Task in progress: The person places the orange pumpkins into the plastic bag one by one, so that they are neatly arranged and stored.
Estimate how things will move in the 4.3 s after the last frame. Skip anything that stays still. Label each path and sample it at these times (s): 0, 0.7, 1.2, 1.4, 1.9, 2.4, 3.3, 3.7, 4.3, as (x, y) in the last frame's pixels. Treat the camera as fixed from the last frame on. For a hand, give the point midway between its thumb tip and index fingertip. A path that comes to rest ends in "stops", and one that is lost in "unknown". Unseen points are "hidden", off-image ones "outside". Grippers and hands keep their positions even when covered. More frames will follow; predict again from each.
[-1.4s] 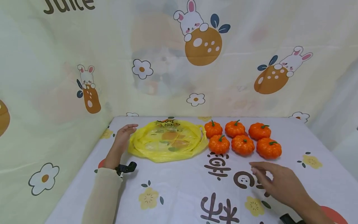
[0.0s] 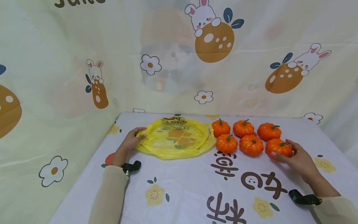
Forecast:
small orange pumpkin: (279, 149) (278, 148) (279, 148) (280, 147) (281, 146) (279, 146) (273, 147) (269, 148) (260, 148)
right hand: (285, 145) (284, 145) (285, 145) (286, 145) (287, 143) (285, 142) (277, 142) (272, 144) (263, 143)

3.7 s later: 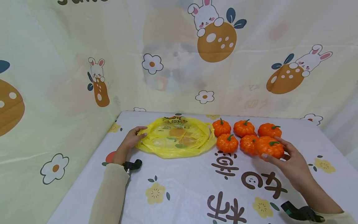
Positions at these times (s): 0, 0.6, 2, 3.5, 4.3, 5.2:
small orange pumpkin: (269, 148) (260, 148) (237, 149) (212, 144) (202, 139) (193, 130)
right hand: (273, 144) (263, 143) (240, 146) (216, 141) (207, 136) (198, 128)

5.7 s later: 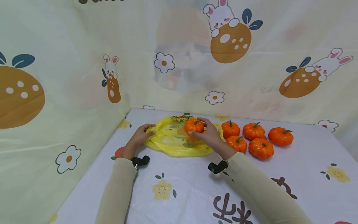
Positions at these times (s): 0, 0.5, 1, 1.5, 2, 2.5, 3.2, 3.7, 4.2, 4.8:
small orange pumpkin: (194, 127) (188, 126) (182, 127) (175, 127) (172, 126) (172, 124) (168, 124) stops
right hand: (199, 125) (194, 124) (187, 124) (181, 125) (178, 124) (178, 123) (175, 123) (174, 123) (175, 122) (192, 125)

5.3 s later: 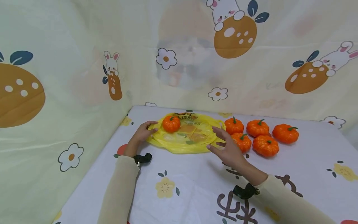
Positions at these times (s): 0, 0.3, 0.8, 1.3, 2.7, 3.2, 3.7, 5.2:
right hand: (215, 135) (233, 141) (261, 136) (274, 137) (272, 142) (273, 142) (275, 140) (270, 140)

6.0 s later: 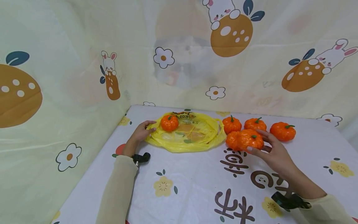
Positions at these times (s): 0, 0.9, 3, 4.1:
small orange pumpkin: (250, 141) (230, 132) (189, 121) (186, 120)
right hand: (255, 137) (236, 129) (195, 119) (194, 119)

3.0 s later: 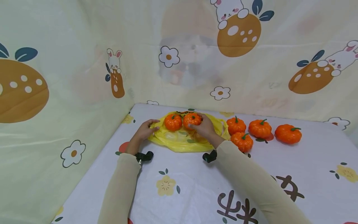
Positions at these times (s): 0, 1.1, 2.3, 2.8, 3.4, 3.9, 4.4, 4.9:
right hand: (199, 119) (197, 118) (205, 122) (216, 137) (245, 136) (249, 137) stops

